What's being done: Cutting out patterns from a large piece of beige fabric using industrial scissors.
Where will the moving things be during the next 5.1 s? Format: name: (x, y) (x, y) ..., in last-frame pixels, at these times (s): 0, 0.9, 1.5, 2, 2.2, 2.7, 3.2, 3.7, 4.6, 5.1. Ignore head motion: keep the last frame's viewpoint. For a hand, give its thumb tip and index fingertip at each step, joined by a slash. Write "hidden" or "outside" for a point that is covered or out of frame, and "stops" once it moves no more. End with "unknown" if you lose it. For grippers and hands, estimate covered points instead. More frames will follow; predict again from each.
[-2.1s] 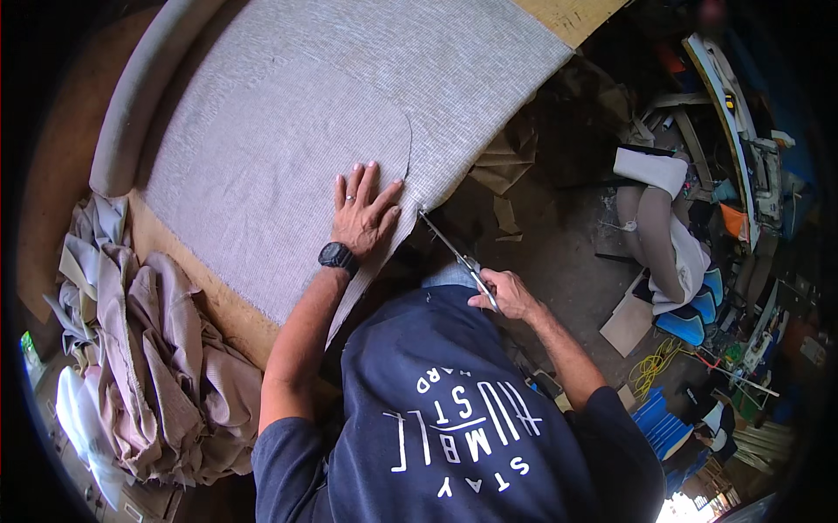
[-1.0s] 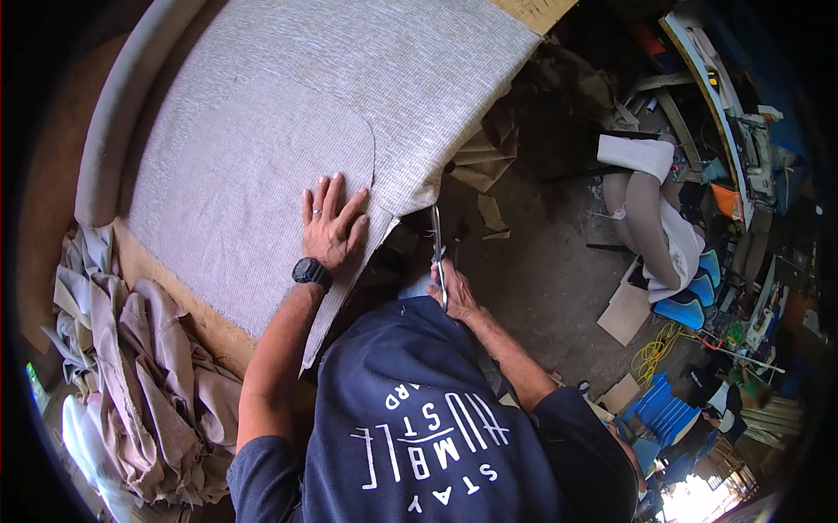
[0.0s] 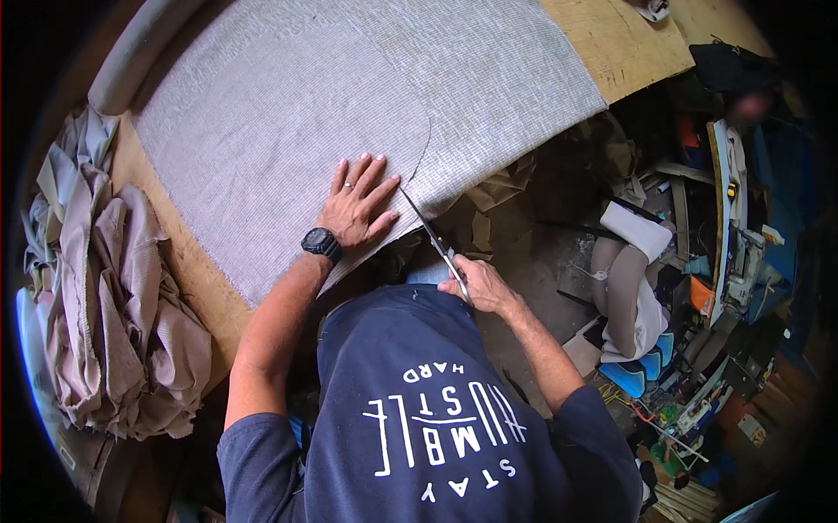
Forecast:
large metal scissors: (437, 243) (424, 239) (404, 234) (392, 241) (395, 232) (402, 221) (409, 212) (420, 197) (438, 180) (450, 168)
left hand: (393, 212)/(396, 176) (389, 214)/(383, 171) (379, 202)/(390, 176) (384, 203)/(394, 177) unknown
right hand: (439, 288)/(458, 275) (423, 279)/(447, 274) (380, 264)/(408, 268) (368, 251)/(370, 274) (370, 245)/(370, 268) (376, 238)/(373, 255) (383, 229)/(382, 255) (397, 213)/(399, 236) (421, 202)/(433, 228) (439, 198)/(454, 219)

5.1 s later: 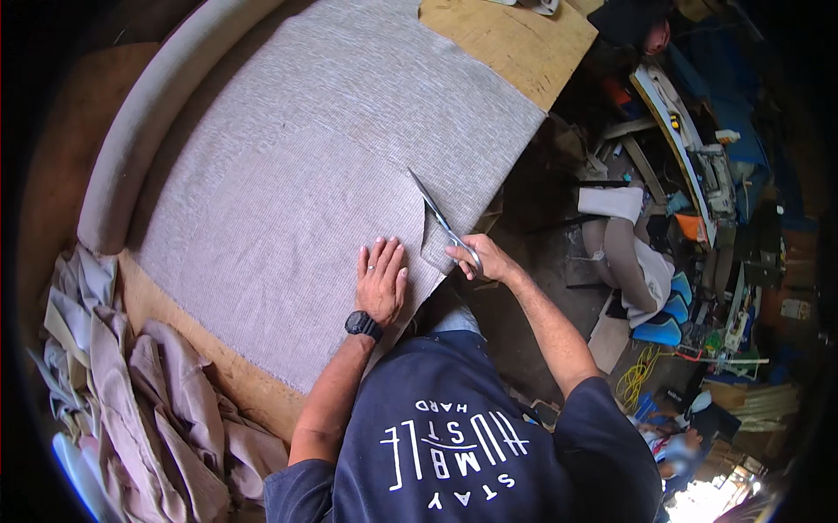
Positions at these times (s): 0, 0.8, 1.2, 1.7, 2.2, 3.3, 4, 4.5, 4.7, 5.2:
large metal scissors: (444, 224) (432, 207) (432, 203) (414, 192) (403, 180) (379, 158) (368, 148) (368, 143) (366, 136) (355, 125)
left hand: (401, 270)/(400, 247) (318, 225)/(300, 211) (321, 218)/(295, 211) (325, 217)/(298, 210) unknown
right hand: (446, 252)/(463, 264) (446, 235)/(466, 239) (447, 231)/(469, 231) (430, 221)/(451, 220) (416, 205)/(438, 208) (394, 180)/(418, 183) (387, 167)/(409, 167) (389, 159)/(409, 154) (389, 148)/(407, 144) (377, 130)/(397, 122)

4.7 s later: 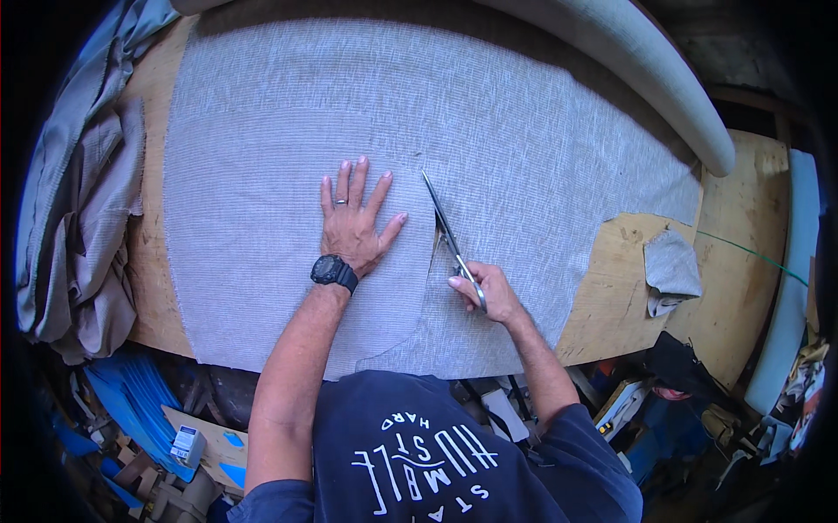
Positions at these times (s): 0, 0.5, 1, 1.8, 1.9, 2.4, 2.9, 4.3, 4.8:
large metal scissors: (452, 242) (458, 226) (456, 216) (451, 201) (447, 198) (437, 184) (428, 176) (421, 184) (400, 168)
left hand: (402, 217)/(387, 174) (402, 218)/(389, 174) (405, 219)/(390, 175) (404, 219)/(389, 174) (406, 221)/(389, 176) (405, 221)/(389, 176) (404, 222)/(390, 176) (335, 165)/(339, 142) (345, 166)/(347, 139)
right hand: (447, 280)/(459, 290) (461, 263)/(479, 268) (463, 253)/(482, 260) (461, 241)/(492, 243) (457, 244)/(492, 237) (452, 232)/(490, 222) (442, 223)/(476, 208) (416, 240)/(465, 223) (387, 223)/(437, 203)

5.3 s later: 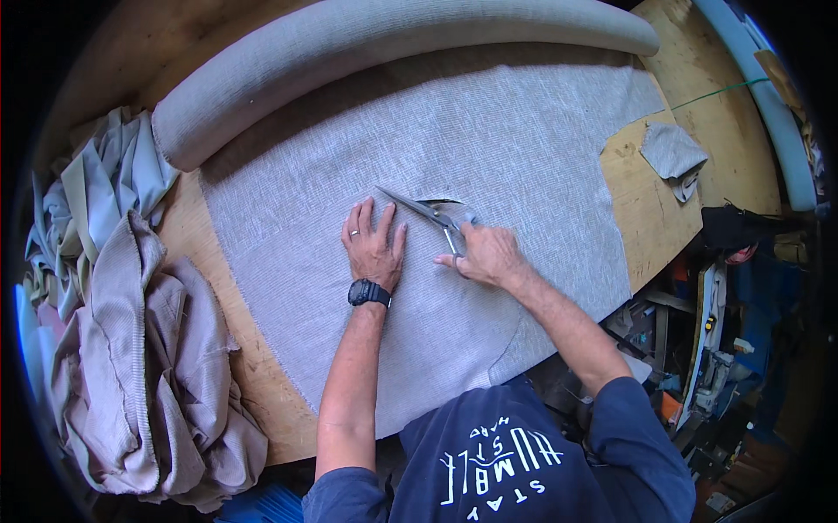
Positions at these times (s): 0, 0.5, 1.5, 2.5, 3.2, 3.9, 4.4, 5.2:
large metal scissors: (435, 216) (425, 222) (422, 215) (445, 170) (431, 172) (411, 174) (407, 175) (392, 177)
left hand: (401, 228)/(390, 207) (403, 227)/(392, 206) (403, 226)/(393, 205) (419, 233)/(396, 204) (425, 239)/(399, 208) stops
right hand: (440, 262)/(472, 238) (414, 263)/(446, 265) (417, 246)/(441, 264) (473, 189)/(488, 175) (465, 186)/(483, 171) (445, 190)/(462, 165) (441, 191)/(459, 167) (424, 194)/(445, 168)

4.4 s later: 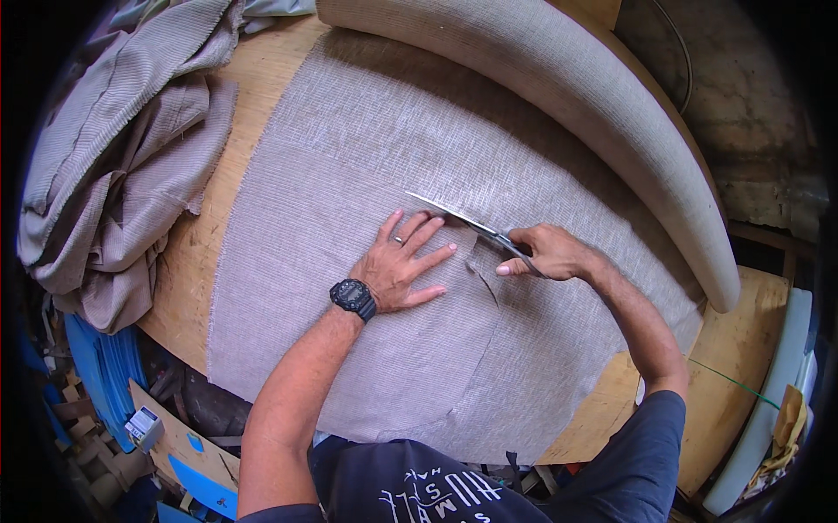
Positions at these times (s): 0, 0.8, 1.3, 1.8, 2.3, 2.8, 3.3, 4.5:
large metal scissors: (482, 229) (470, 218) (456, 208) (440, 200) (417, 189) (393, 178) (375, 168) (347, 157)
right hand: (496, 275)/(524, 266) (483, 264)/(514, 254) (469, 251)/(503, 243) (450, 238)/(482, 230) (424, 225)/(464, 221) (397, 213)/(440, 207) (378, 200)/(421, 198) (346, 188)/(390, 187)

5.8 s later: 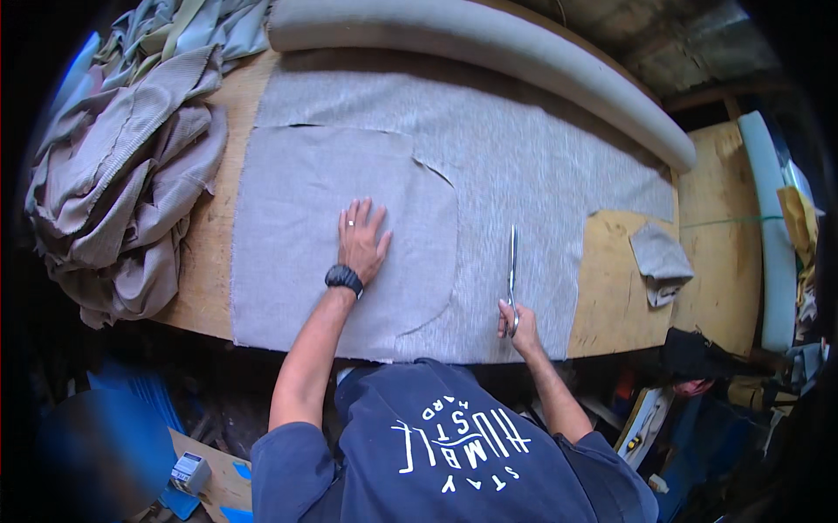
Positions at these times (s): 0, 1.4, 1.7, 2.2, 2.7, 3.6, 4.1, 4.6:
large metal scissors: (512, 281) (456, 348) (456, 348) (464, 338) (450, 351) (426, 353) stops
left hand: (387, 234)/(382, 209) (392, 350)/(396, 349) (390, 352)/(395, 352) (400, 360)/(394, 355) (393, 352)/(393, 354) stops
right hand: (498, 302)/(500, 319) (480, 371)/(498, 355) (479, 367)/(496, 353) (490, 360)/(505, 342) (476, 366)/(492, 354) (447, 372)/(461, 352) (448, 373)/(465, 357) (436, 372)/(455, 353)

